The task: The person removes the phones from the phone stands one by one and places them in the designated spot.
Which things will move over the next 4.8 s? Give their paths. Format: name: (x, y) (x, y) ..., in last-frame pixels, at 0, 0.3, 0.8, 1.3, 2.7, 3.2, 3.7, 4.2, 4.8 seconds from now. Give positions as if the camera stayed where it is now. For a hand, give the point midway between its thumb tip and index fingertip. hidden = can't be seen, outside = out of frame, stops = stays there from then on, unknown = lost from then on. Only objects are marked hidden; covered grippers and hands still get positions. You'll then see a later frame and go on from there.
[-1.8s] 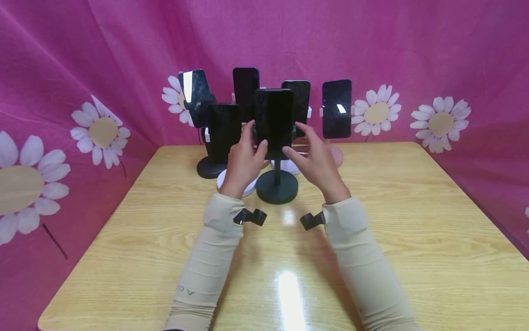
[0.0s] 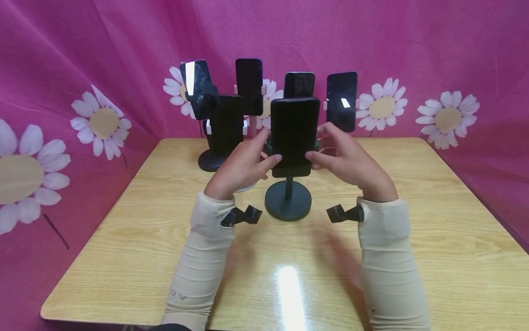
large black phone: (293, 137) (294, 137) (294, 136) (293, 136) (295, 140) (287, 143) (288, 142) (334, 133) (397, 157)
right hand: (309, 148) (307, 145) (299, 116) (293, 117) (298, 119) (288, 121) (289, 120) (334, 109) (395, 130)

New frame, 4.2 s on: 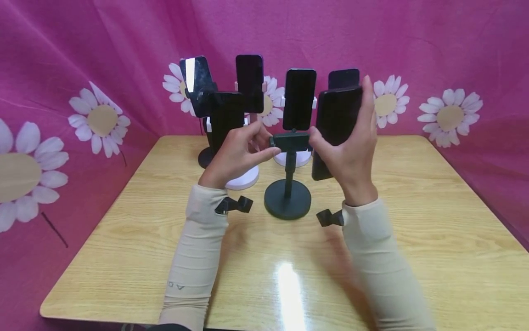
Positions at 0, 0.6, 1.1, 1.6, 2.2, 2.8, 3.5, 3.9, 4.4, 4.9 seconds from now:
large black phone: (336, 131) (402, 155) (400, 180) (396, 191) (391, 196) stops
dark green phone stand: (289, 176) (290, 175) (290, 175) (290, 175) (289, 175) (289, 175) (289, 167) (288, 166) (289, 162) (290, 158)
left hand: (277, 148) (278, 148) (278, 148) (278, 148) (278, 147) (280, 146) (281, 139) (282, 135) (282, 130) (281, 124)
right hand: (337, 107) (397, 128) (395, 163) (392, 178) (387, 182) stops

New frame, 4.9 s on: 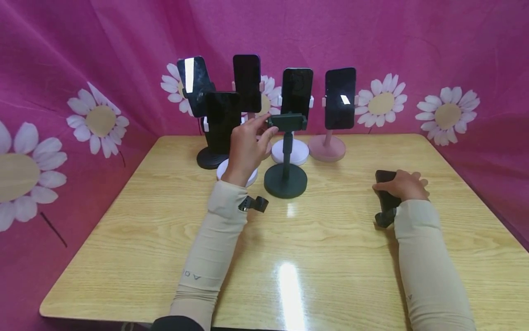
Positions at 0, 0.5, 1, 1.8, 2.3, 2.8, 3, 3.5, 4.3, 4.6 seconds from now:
small black phone: (224, 122) (224, 122) (224, 122) (224, 122) (224, 123) (224, 123) (224, 123) (224, 127) (232, 144) (239, 152)
white phone stand: (236, 164) (236, 164) (236, 164) (236, 164) (233, 161) (231, 160) (231, 160) (229, 164) (232, 187) (237, 191)
left hand: (278, 124) (271, 118) (207, 108) (214, 118) (216, 120) (216, 120) (216, 120) (217, 125) (223, 142) (231, 152)
right hand: (383, 182) (384, 183) (383, 183) (372, 128) (259, 149) (242, 140) (240, 140) (245, 140) (253, 146) (257, 152)

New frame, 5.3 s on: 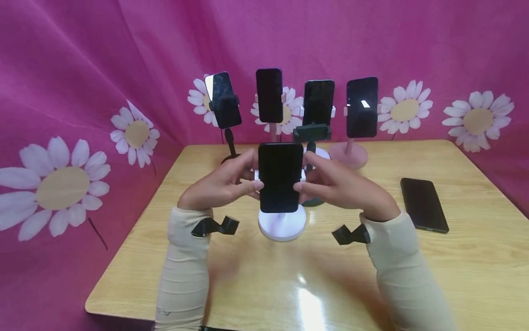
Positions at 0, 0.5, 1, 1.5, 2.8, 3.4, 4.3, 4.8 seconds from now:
small black phone: (279, 177) (282, 181) (292, 184) (291, 183) (297, 182) (290, 189) (378, 182) (388, 189)
white phone stand: (281, 214) (281, 216) (287, 220) (287, 219) (288, 218) (289, 221) (289, 205) (290, 206)
left hand: (271, 175) (272, 177) (277, 183) (271, 187) (272, 187) (273, 188) stops
right hand: (294, 178) (292, 187) (299, 187) (292, 158) (290, 159) (284, 169) (366, 161) (374, 169)

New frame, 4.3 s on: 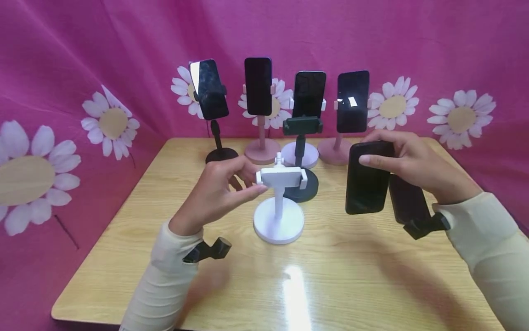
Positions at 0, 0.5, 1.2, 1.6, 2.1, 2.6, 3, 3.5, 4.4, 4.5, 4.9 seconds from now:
small black phone: (369, 177) (377, 184) (378, 193) stops
white phone stand: (279, 200) (279, 202) (278, 201) (262, 195) (232, 178) (212, 170) (199, 164) stops
left hand: (265, 184) (266, 185) (265, 184) (244, 177) (210, 157) (187, 147) (170, 142) (172, 141) (174, 132) (182, 124) (251, 112)
right hand: (358, 155) (364, 165) (360, 178) stops

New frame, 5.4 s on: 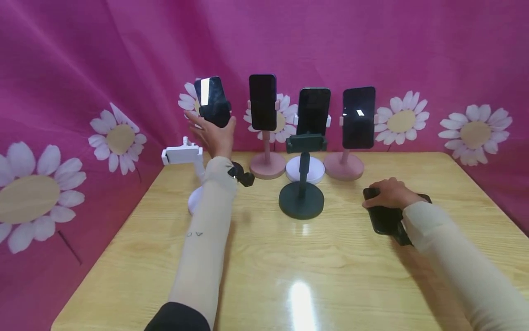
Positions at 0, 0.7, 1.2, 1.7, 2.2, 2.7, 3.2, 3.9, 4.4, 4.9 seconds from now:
purple-edged phone: (212, 105) (219, 104) (230, 99) (246, 118) (253, 145) (263, 160) (267, 162) stops
black phone stand: (226, 155) (230, 156) (241, 157) (254, 182) (257, 208) (265, 225) (266, 226) (265, 223) stops
left hand: (216, 114) (227, 112) (238, 109) (253, 129) (262, 154) (271, 168) (270, 170) (254, 170) stops
right hand: (365, 195) (366, 194) (366, 194) (365, 194) (365, 194) (365, 194) (365, 189) (284, 140) (248, 136) (251, 137)

